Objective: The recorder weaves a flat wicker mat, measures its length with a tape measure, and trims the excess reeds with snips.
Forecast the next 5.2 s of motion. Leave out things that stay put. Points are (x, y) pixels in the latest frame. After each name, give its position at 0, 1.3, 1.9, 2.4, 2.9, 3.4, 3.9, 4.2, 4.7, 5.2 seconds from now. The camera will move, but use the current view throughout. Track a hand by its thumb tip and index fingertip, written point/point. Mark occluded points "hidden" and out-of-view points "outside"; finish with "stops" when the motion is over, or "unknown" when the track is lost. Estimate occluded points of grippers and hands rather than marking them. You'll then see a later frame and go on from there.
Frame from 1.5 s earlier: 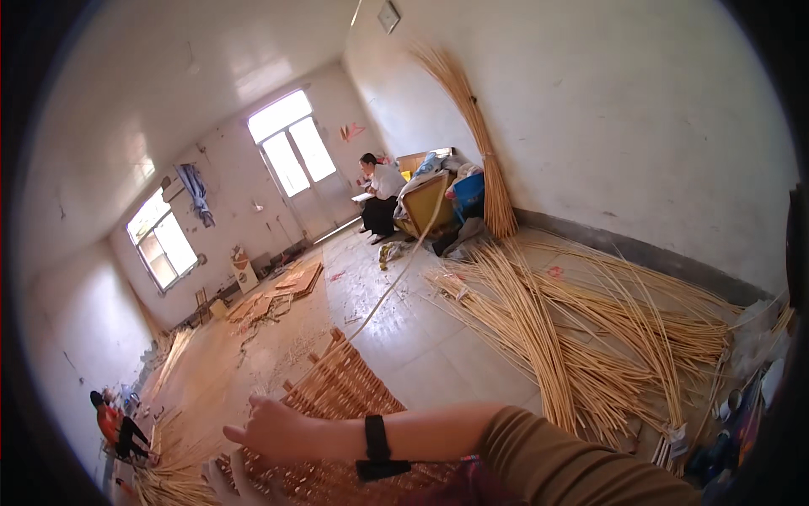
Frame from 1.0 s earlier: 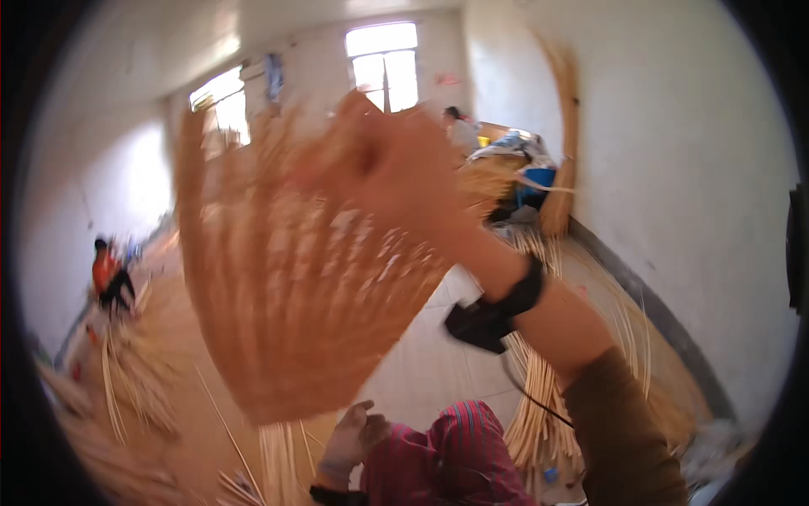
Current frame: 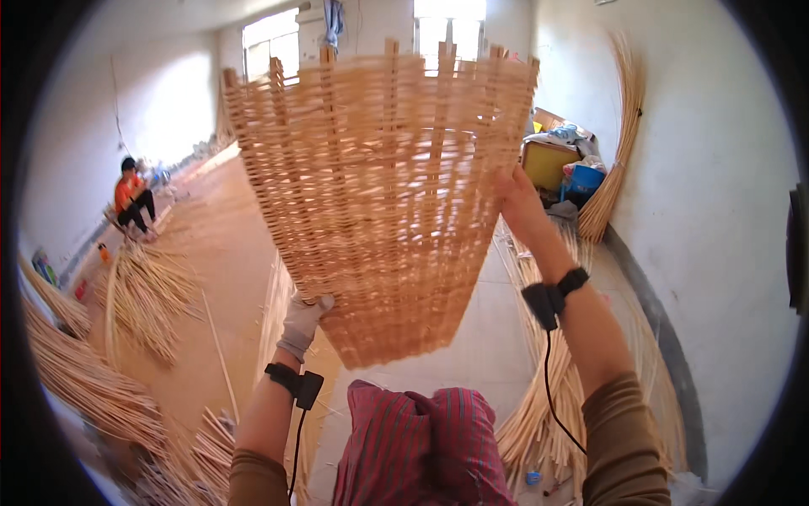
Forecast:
woven wicker mat: (386, 202) (442, 277) (440, 273) (441, 302) (407, 221) (394, 398) (388, 398) (388, 401) (376, 406) (383, 376)
left hand: (328, 297)/(325, 280) (388, 308)/(382, 293) (369, 313)/(359, 290) (372, 329)/(379, 332) (394, 337)/(388, 334) (408, 477)/(416, 489) (319, 399)/(288, 369) (335, 387)/(306, 358) (335, 394)/(311, 372) (317, 449)/(299, 422)
right hand: (492, 174)/(489, 155) (523, 270)/(522, 263) (519, 273)/(515, 261) (527, 280)/(517, 275) (513, 164)/(523, 133) (381, 312)/(388, 310) (361, 345)/(352, 315) (319, 362)/(303, 337) (312, 364)/(312, 339) (303, 431)/(286, 402)

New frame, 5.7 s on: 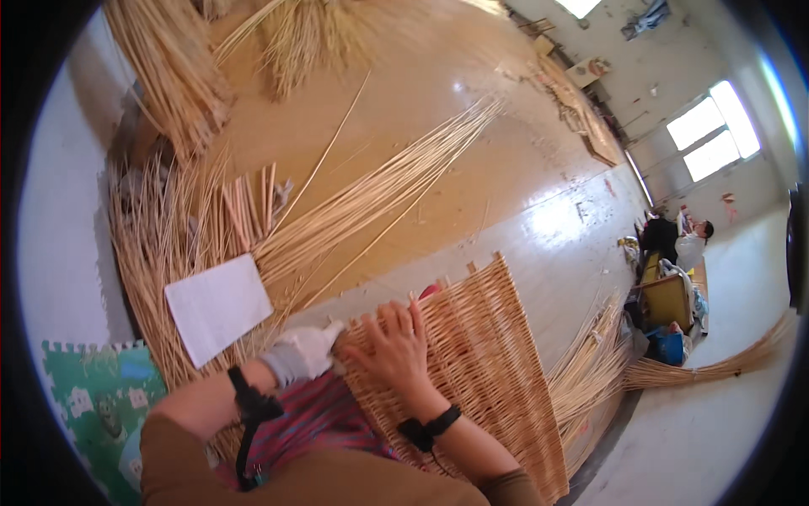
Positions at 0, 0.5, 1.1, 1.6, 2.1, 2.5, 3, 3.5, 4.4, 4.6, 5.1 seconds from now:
woven wicker mat: (468, 379) (446, 387) (439, 381) (471, 368) (471, 372) (475, 383) (495, 417) (502, 435) (510, 418) (514, 419) (516, 412)
left hand: (337, 363)/(339, 327) (337, 377)/(327, 329) (345, 378)/(323, 338) (342, 377)/(331, 335) (340, 379)/(330, 325) (331, 377)/(325, 326) (263, 291)/(254, 283) (520, 449)/(552, 438) (506, 457)/(525, 443) (507, 459)/(527, 445) (506, 459)/(525, 455)
right hand: (349, 346)/(367, 318) (422, 329)/(437, 296) (471, 278)/(483, 257) (370, 353)/(383, 308) (334, 369)/(352, 318) (340, 362)/(347, 323) (542, 488)/(557, 499) (506, 456)/(541, 459) (494, 477)/(487, 471) (498, 457)/(493, 450) (514, 458)/(519, 448)

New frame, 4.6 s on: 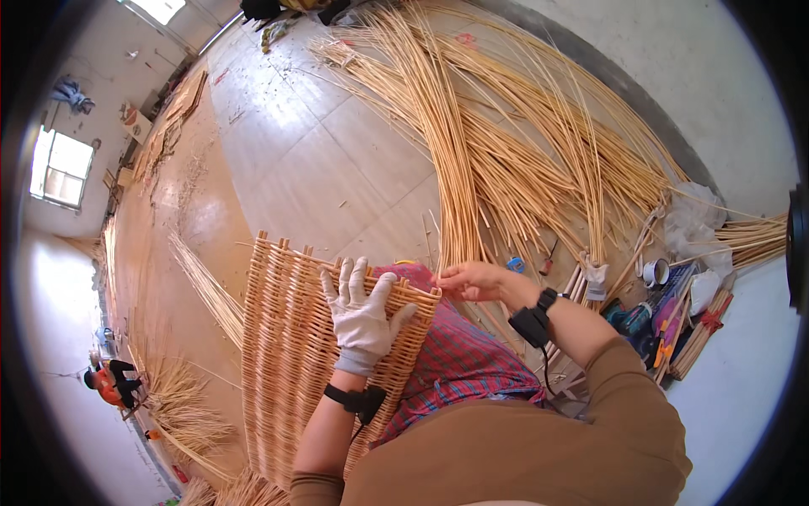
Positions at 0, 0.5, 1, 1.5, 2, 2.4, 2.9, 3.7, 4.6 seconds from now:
woven wicker mat: (313, 361) (309, 354) (308, 356) (309, 352) (311, 340) (304, 368) (311, 380) (289, 378) (306, 373)
blue tape measure: (516, 264) (516, 264) (516, 264) (516, 264) (516, 264) (518, 266) (508, 185) (445, 238) (407, 311)
left hand: (412, 305)/(390, 277) (408, 311)/(393, 295) (410, 316)/(406, 303) (435, 329)/(423, 282) (437, 315)/(419, 288) (467, 324)/(454, 287) (243, 410)/(229, 414) (288, 461)/(268, 476) (371, 396)/(336, 373)
right hand: (439, 277)/(433, 280) (411, 294)/(400, 283) (413, 282)/(413, 276) (467, 288)/(461, 286) (518, 273)/(510, 259) (511, 273)/(520, 257) (486, 193)/(485, 176) (432, 230)/(432, 230) (402, 302)/(395, 290)

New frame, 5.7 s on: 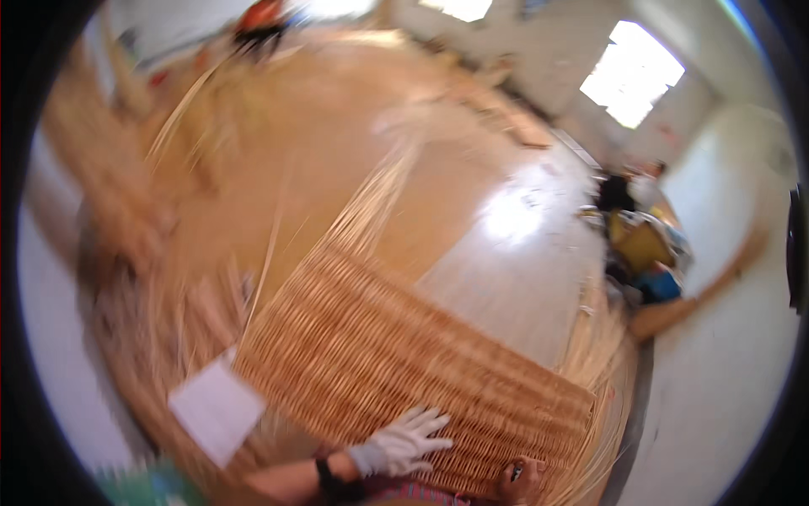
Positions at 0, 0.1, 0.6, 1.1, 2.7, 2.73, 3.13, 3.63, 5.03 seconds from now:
woven wicker mat: (398, 373) (423, 380) (446, 383) (467, 392) (491, 397) (489, 397) (475, 393) (472, 389) (495, 405)
left hand: (432, 466)/(450, 440) (446, 448)/(455, 426) (499, 361)/(481, 341) (490, 366)/(475, 353) (493, 367)/(495, 362) (495, 369)/(498, 365) (500, 382)/(504, 380) (492, 394)/(499, 393) (498, 379)/(500, 375)
right hand: (520, 462)/(525, 457) (510, 465)/(512, 461) (499, 469)/(506, 464) (477, 479)/(481, 478) stops

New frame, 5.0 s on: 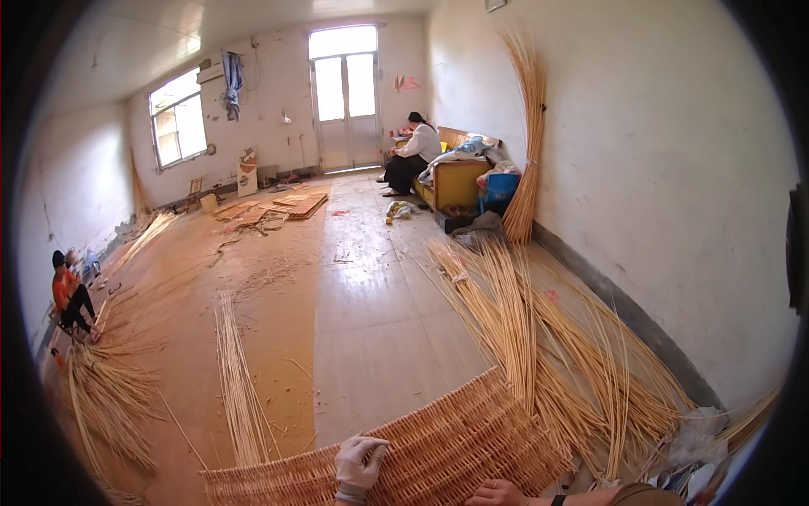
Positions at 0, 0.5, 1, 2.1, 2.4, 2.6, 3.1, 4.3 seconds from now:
woven wicker mat: (411, 462) (411, 460) (377, 473) (384, 475) (384, 474) (379, 473) (410, 458) (404, 469)
left hand: (385, 448)/(383, 444) (386, 448)/(385, 445) (391, 447)/(389, 443) (290, 340)/(260, 328) (297, 341)/(265, 326) (297, 346)/(267, 332) (381, 423)/(370, 407) unknown

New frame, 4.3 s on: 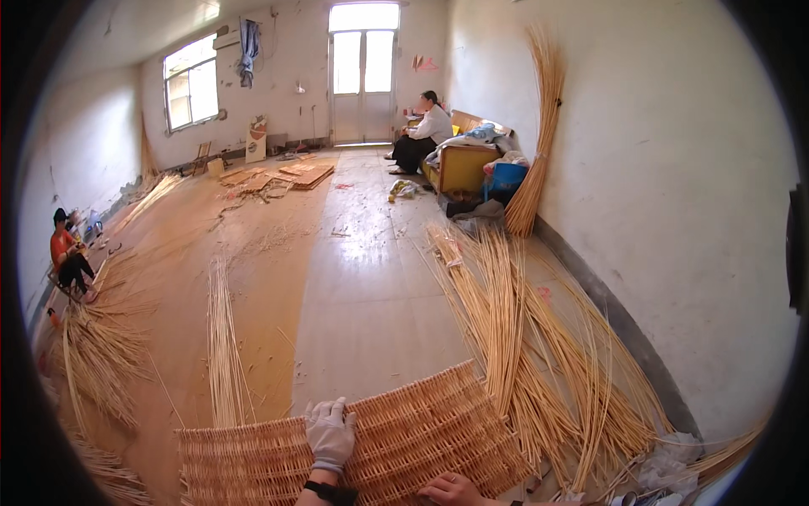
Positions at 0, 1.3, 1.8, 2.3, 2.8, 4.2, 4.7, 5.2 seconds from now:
woven wicker mat: (367, 449) (362, 454) (362, 455) (362, 455) (360, 459) (359, 449) (318, 477) (306, 477)
blue tape measure: hidden hidden hidden hidden hidden (462, 430) (426, 406) (357, 399)
right hand: (422, 498)/(425, 494) (424, 498)/(426, 495) (426, 498)/(427, 494) (425, 497)/(427, 494) (425, 499)/(426, 495) (451, 436)/(458, 427) (417, 408)/(426, 405) (347, 404)/(361, 397)

